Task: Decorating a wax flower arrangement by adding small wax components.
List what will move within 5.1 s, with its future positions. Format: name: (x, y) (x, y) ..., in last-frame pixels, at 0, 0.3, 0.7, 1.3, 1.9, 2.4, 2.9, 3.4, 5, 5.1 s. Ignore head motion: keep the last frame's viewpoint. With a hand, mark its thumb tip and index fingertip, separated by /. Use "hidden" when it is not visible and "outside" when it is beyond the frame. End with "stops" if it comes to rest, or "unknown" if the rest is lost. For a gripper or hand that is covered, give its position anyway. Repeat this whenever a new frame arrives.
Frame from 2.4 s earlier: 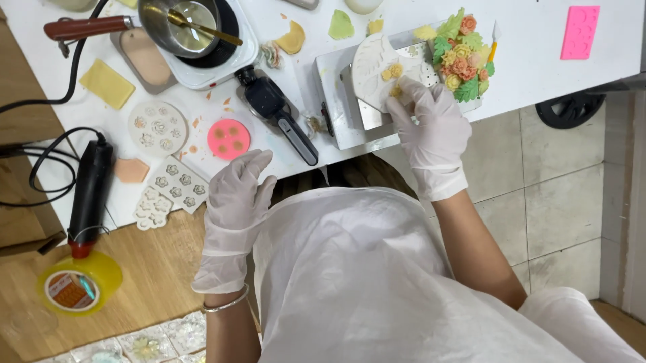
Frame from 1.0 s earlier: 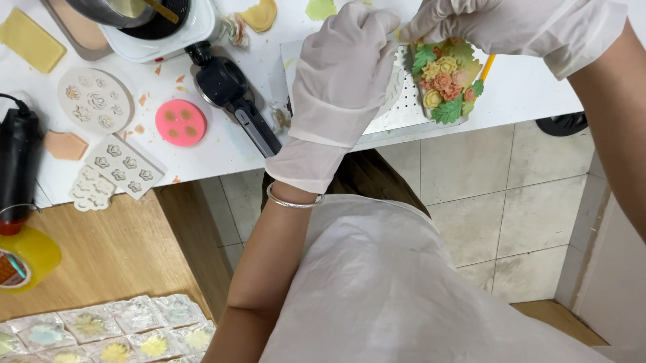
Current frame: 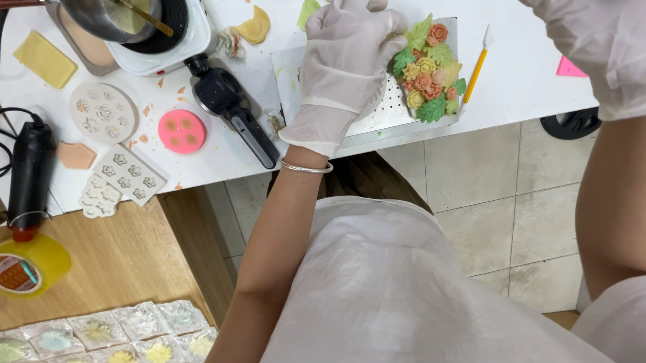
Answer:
long gold spoon: (146, 16) (146, 16) (146, 16) (146, 16) (146, 16) (155, 26) outside outside outside outside
small steel pot with wooden handle: (111, 12) (111, 12) (111, 12) (111, 12) (111, 12) (111, 12) (113, 5) (117, 5) outside outside
small yellow wax flower: hidden hidden hidden hidden (399, 58) (399, 58) (399, 58) (399, 58) (426, 28) (427, 28)
left hand: (402, 39)/(403, 27) (405, 36)/(398, 31) (404, 36)/(397, 31) (403, 33)/(397, 29) (238, 44)/outside outside outside outside (418, 38)/(422, 17) (418, 41)/(416, 22)

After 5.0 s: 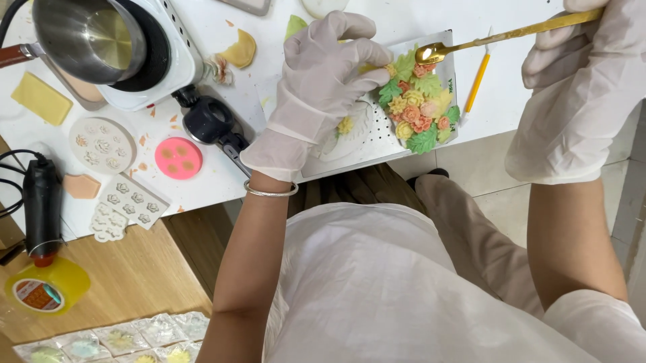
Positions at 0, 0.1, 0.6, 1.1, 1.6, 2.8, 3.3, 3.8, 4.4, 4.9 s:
long gold spoon: (510, 34) (504, 39) (504, 54) (513, 69) (520, 65) (519, 63) (481, 90) (467, 92) (530, 69) (575, 69)
small yellow wax flower: (390, 71) (390, 71) (391, 74) (398, 69) (401, 69) (395, 69) (401, 67) (399, 66) (385, 46) (374, 29)
left hand: (382, 81)/(384, 61) (382, 83)/(379, 67) (385, 81)/(381, 69) (393, 71)/(393, 63) (399, 68)/(391, 56) (399, 59)/(385, 57) (398, 72)/(393, 58) (396, 71)/(391, 57) (397, 73)/(382, 46) (341, 52)/(312, 4)
right hand: (626, 26)/(568, 44) (615, 32)/(558, 49) (583, 50)/(532, 67) (587, 76)/(537, 73) (614, 59)/(561, 58) (600, 86)/(549, 82) (528, 109)/(514, 85) (502, 115)/(485, 91) (608, 129)/(569, 97) outside/(624, 124)

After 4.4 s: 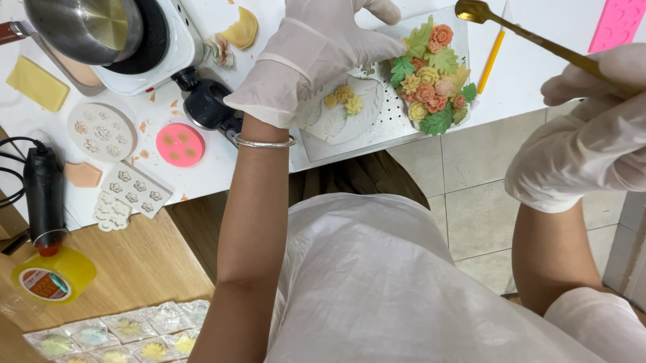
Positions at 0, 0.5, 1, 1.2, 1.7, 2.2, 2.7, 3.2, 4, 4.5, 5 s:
colorful wax flower arrangement: (431, 78) (431, 78) (431, 78) (431, 78) (431, 78) (431, 78) (431, 78) (431, 67) (441, 53) (444, 55) (507, 53)
long gold spoon: (545, 43) (596, 44) (103, 55) (78, 51) (102, 29) stops
small yellow wax flower: (388, 25) (376, 7) (376, 7) (376, 7) (376, 7) (376, 7) (376, 7) (376, 7) hidden hidden hidden
left hand: (398, 52)/(383, 22) (334, 27)/outside (124, 236)/(101, 223) (124, 250)/(107, 237) (148, 209)/(130, 180) (347, 153)/(331, 107) (330, 197)/(310, 173) (333, 202)/(319, 178) (321, 203)/(309, 177) (317, 203)/(303, 181) (435, 144)/(433, 110)
right hand: (634, 106)/(590, 72) outside (114, 76)/(98, 69) (66, 70)/(69, 60) (141, 225)/(128, 179) (405, 160)/(538, 125) (399, 125)/(534, 65) (400, 106)/(532, 39) (411, 95)/(548, 6) (426, 102)/outside (486, 93)/outside

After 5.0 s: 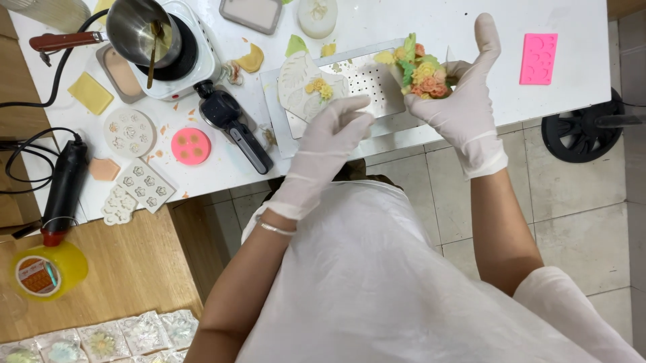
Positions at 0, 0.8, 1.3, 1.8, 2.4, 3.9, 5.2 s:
colorful wax flower arrangement: (420, 71) (446, 51) (439, 43) (426, 34) (421, 25) (418, 16) outside
left hand: (367, 119)/(367, 102) (381, 45)/(389, 30) (401, 95)/(407, 34) (391, 77)/(397, 40) (385, 68)/(385, 30) (358, 60)/(383, 19) outside
right hand: (412, 99)/(488, 26) (428, 91)/outside (427, 96)/outside (404, 76)/outside (413, 78)/outside (400, 85)/outside (485, 20)/outside

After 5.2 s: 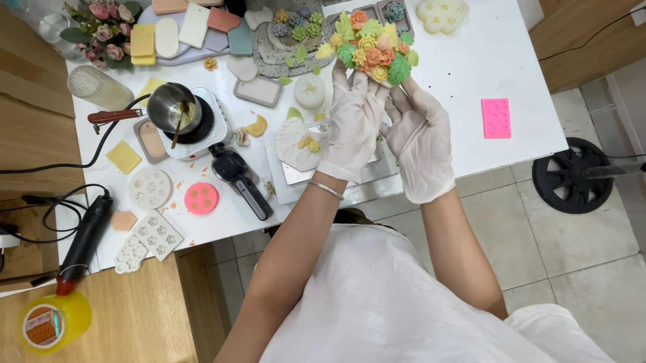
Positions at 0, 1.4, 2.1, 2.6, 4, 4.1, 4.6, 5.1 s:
colorful wax flower arrangement: (371, 48) (432, 100) (379, 121) (278, 130) (353, 205) (374, 234) outside outside
left hand: (361, 78)/(347, 48) (365, 196)/(356, 166) (335, 105)/(349, 97) (257, 105)/(270, 107) (271, 170)/(280, 136) (270, 206)/(284, 175) (285, 286)/(290, 264) (222, 299)/(234, 274)
right hand: (420, 95)/(397, 73) (476, 109)/(440, 87) (441, 130)/(393, 92) (320, 142)/(296, 100) (376, 262)/(379, 202) (401, 292)/(398, 229) outside/(474, 362) outside

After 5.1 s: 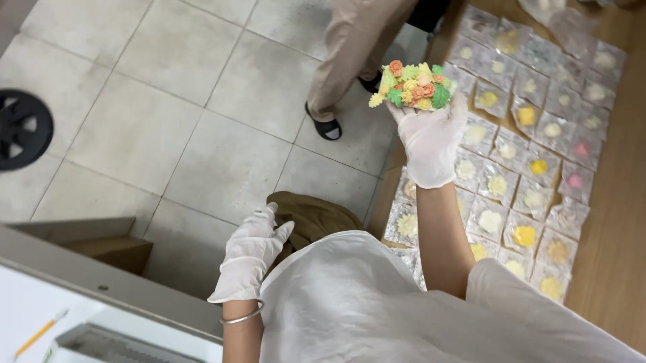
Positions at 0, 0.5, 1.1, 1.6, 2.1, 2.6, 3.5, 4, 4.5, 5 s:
colorful wax flower arrangement: (414, 87) (245, 77) outside outside outside outside outside stops
left hand: (285, 224)/(267, 206) (330, 257)/(314, 271) (459, 336)/(468, 350) (476, 322)/(481, 309) outside outside outside outside outside outside
right hand: (453, 90)/(423, 69) (258, 47)/(245, 67) outside outside outside outside outside outside outside outside

